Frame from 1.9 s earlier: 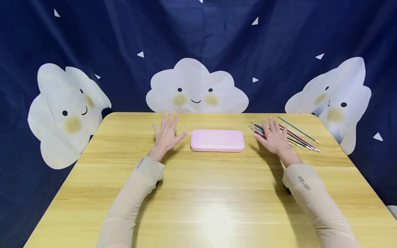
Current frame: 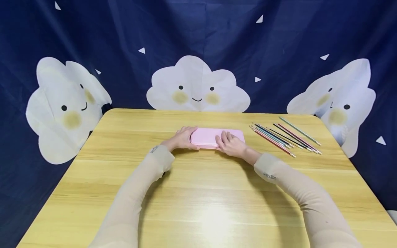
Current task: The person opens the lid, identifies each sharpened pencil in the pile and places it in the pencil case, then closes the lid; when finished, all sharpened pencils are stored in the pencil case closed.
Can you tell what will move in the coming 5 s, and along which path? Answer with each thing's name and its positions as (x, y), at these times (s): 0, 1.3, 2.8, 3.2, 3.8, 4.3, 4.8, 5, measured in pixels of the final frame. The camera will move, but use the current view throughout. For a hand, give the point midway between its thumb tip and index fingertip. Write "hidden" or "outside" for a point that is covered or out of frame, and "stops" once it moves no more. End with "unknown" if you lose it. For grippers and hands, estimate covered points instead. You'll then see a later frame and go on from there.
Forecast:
red pencil: (275, 144) hidden hidden hidden hidden hidden (265, 137) (266, 137)
right hand: (216, 142) (237, 121) (239, 128) (240, 133) (241, 133) (259, 132) (268, 141) (269, 142)

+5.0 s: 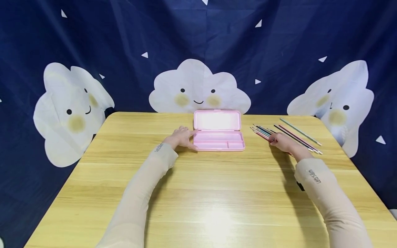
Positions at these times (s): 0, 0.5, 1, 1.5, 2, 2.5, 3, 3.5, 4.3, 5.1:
red pencil: (267, 138) (271, 146) (268, 142) (254, 133) (237, 133) (225, 136) (218, 138) (217, 139) hidden hidden
right hand: (270, 143) (266, 145) (265, 142) (253, 133) (237, 133) (225, 135) (218, 138) (217, 139) (217, 139) (236, 135)

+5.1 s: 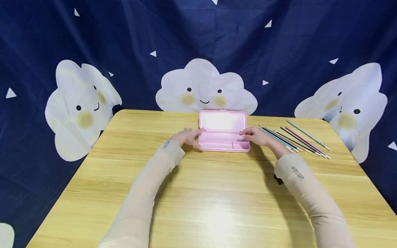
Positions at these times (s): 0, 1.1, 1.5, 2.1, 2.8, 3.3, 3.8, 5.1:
yellow pencil: hidden (268, 137) (269, 137) (270, 139) (271, 144) (267, 139) (255, 138) (221, 139)
right hand: (241, 136) (270, 140) (272, 140) (272, 141) (272, 145) (268, 141) (254, 138) (222, 139)

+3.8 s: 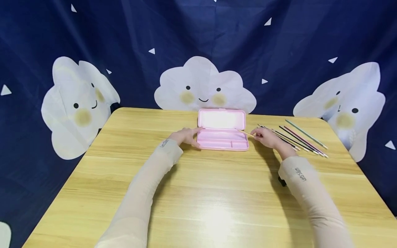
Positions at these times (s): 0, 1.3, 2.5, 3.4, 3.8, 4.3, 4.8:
yellow pencil: (254, 136) (220, 138) stops
right hand: (252, 137) (221, 138) (239, 131) (262, 134) (271, 137) stops

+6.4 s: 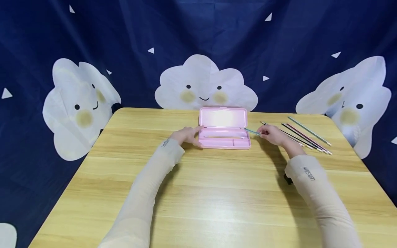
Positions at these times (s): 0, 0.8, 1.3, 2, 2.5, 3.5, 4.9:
teal green pencil: (259, 134) (233, 132) (224, 133) (220, 136) stops
light blue pencil: (283, 135) (283, 135) (283, 135) (283, 135) (283, 135) (275, 130) (279, 137)
right hand: (259, 135) (234, 133) (225, 134) (222, 135) (238, 130) (275, 131) (282, 140)

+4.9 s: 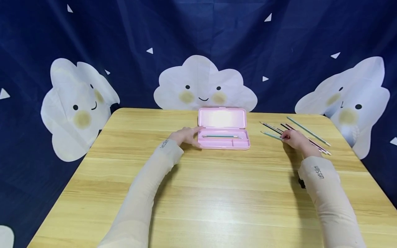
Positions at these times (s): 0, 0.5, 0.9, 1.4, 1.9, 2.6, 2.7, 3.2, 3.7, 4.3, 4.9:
light blue pencil: (278, 138) (277, 137) (267, 131) (251, 129) (239, 131) (224, 134) (222, 134) stops
right hand: (282, 140) (278, 138) (268, 133) (255, 132) (240, 133) (225, 134) (223, 134) (221, 135) (227, 132) (252, 130) (273, 133)

